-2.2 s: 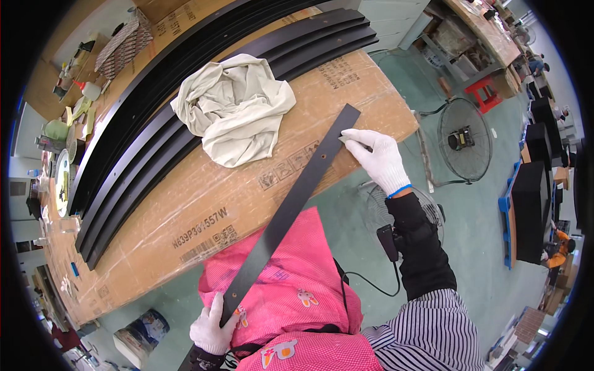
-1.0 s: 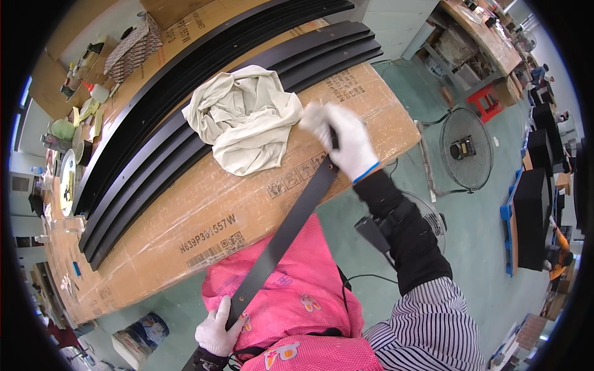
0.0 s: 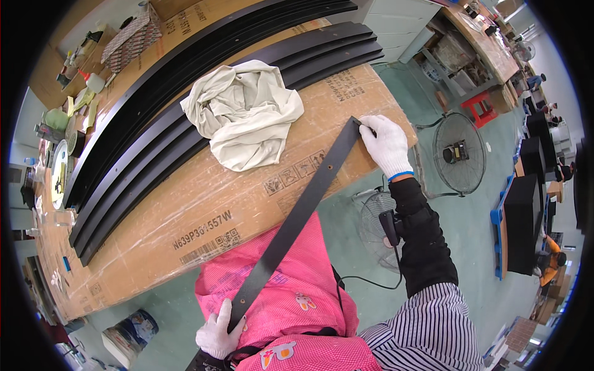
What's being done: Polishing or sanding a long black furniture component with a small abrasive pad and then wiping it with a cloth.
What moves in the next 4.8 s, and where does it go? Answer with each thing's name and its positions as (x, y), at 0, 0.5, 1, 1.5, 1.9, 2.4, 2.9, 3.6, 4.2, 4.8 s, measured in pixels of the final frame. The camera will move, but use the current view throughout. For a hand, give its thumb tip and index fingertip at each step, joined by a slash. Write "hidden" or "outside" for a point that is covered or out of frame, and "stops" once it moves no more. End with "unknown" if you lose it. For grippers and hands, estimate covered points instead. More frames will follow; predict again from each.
long black strip: (289, 233) (288, 233) (287, 232) (288, 232) (288, 232) (284, 241) (282, 246) stops
small abrasive pad: (357, 122) (357, 122) (357, 122) (357, 122) (368, 119) (348, 149) (323, 187) (326, 186) (328, 186) (323, 184)
right hand: (364, 126)/(363, 122) (363, 125)/(362, 121) (363, 125)/(363, 123) (364, 126)/(363, 123) (372, 117)/(371, 117) (356, 132)/(350, 129) (330, 190)/(327, 179) (333, 192)/(329, 180) (335, 191)/(333, 179) (329, 187)/(326, 175)

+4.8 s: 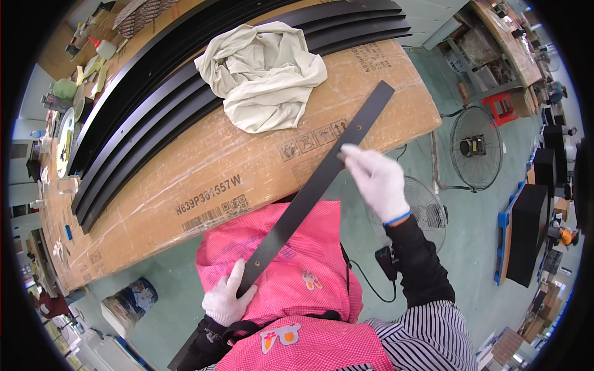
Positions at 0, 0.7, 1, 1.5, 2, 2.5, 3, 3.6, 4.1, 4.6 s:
long black strip: (291, 219) (292, 218) (293, 219) (297, 216) (298, 216) (297, 216) (297, 215) (297, 220) (313, 195) (311, 197)
small abrasive pad: (342, 156) (357, 120) (326, 167) (340, 164) (337, 174) (335, 177) (349, 155) (316, 191) (329, 166) (353, 128)
left hand: (254, 292)/(236, 260) (255, 289)/(239, 260) (255, 290)/(238, 258) (257, 288)/(242, 256) (259, 288)/(244, 256) (259, 288)/(244, 256) (260, 287)/(245, 254) (266, 282)/(252, 250) (300, 236)/(270, 195) (236, 291)/(223, 274)
right hand: (348, 159)/(346, 146) (362, 130)/(363, 119) (334, 166)/(332, 155) (346, 174)/(345, 160) (344, 182)/(341, 167) (342, 185)/(339, 170) (352, 163)/(351, 148) (324, 197)/(319, 182) (336, 173)/(333, 159) (360, 135)/(360, 123)

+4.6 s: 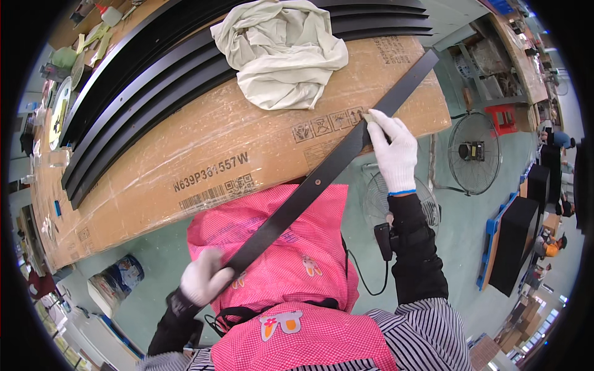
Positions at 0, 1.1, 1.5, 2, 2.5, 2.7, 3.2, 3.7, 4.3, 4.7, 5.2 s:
long black strip: (317, 182) (317, 177) (327, 166) (350, 151) (355, 141) (357, 140) (336, 160) (334, 169) (345, 162) (337, 174) (332, 175)
left hand: (230, 275)/(217, 256) (213, 308)/(203, 297) (237, 281)/(224, 270) (267, 260)/(252, 242) (311, 205)/(292, 187) (297, 225)/(280, 201) (220, 285)/(218, 284) (248, 279)/(240, 280) (250, 227)/(280, 240) (221, 236)/(286, 241) (218, 233)/(285, 237)
right hand: (372, 126)/(374, 113) (286, 232)/(277, 224) (334, 169)/(330, 159) (371, 126)/(370, 119) (365, 126)/(367, 117) (314, 197)/(310, 188) (283, 238)/(277, 232) (279, 252)/(271, 246) (311, 195)/(309, 183) (293, 238)/(288, 225) (297, 235)/(292, 223)

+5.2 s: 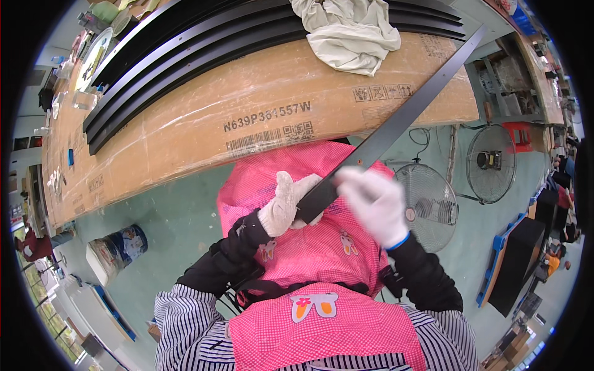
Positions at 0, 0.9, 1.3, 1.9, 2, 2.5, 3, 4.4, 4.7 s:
long black strip: (390, 132) (405, 110) (403, 105) (402, 123) (401, 130) (394, 147) (395, 149) (357, 136) (353, 141)
small abrasive pad: hidden hidden (342, 197) (395, 130) (396, 126) (404, 132) (370, 164) hidden hidden
left hand: (274, 170)/(329, 197) (268, 165)/(313, 192) (310, 203)/(307, 162) (306, 201)/(333, 207) (305, 193)/(334, 209) (292, 180)/(350, 213) (316, 189)/(334, 241) (198, 241)/(218, 256) (205, 233)/(221, 254)
right hand: (347, 190)/(344, 177) (313, 217)/(311, 211) (350, 201)/(339, 192) (403, 142)/(406, 129) (401, 137)/(404, 124) (408, 132)/(407, 116) (375, 174)/(374, 157) (408, 124)/(406, 119) (408, 123)/(406, 117)

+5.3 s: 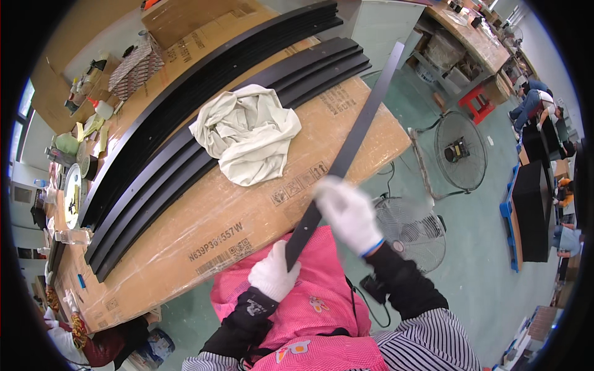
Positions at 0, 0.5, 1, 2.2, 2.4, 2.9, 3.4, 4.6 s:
long black strip: (342, 164) (318, 195) (313, 200) (288, 241) (289, 234) (288, 230) (301, 218) (177, 71)
small abrasive pad: hidden hidden (368, 111) (379, 114) (381, 115) (377, 117) (320, 229) (328, 153)
left hand: (298, 266)/(279, 245) (247, 325)/(230, 304) (242, 325)/(228, 302) (231, 335)/(214, 313) (227, 333)/(211, 312) (226, 331)/(211, 310) (254, 317)/(240, 296) (155, 113)/(147, 93)
right hand: (326, 201)/(325, 191) (363, 138)/(361, 133) (371, 115)/(372, 110) (318, 202)/(318, 202) (378, 121)/(377, 118) (378, 123)/(377, 120) (329, 235)/(327, 238) (334, 160)/(338, 159)

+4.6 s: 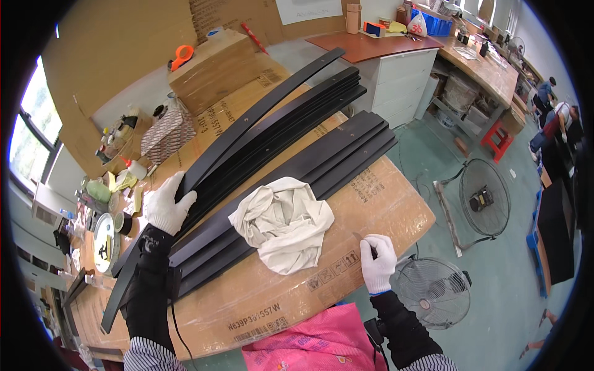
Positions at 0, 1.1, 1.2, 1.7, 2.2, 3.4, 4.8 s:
long black strip: (212, 156) (208, 172) stops
long black strip: (243, 198) (243, 198) (241, 199) (246, 183) (265, 220) (323, 278) (302, 296)
small abrasive pad: (358, 237) (360, 241) (358, 242) (369, 231) hidden (420, 158) hidden
crumpled off-white cloth: (282, 224) (282, 224) (282, 224) (282, 224) (300, 222) (419, 175) (276, 312)
left hand: (193, 198)/(183, 175) (226, 216)/(224, 209) (225, 240)/(218, 220) (205, 236)/(195, 216) (212, 297)/(197, 272) (267, 324)/(262, 308) (258, 331)/(245, 322)
right hand: (364, 243)/(367, 242) (366, 247)/(368, 245) (365, 247)/(368, 245) (370, 240)/(371, 239) (258, 241)/(260, 217) (414, 162)/(422, 161) (272, 339)/(264, 332)

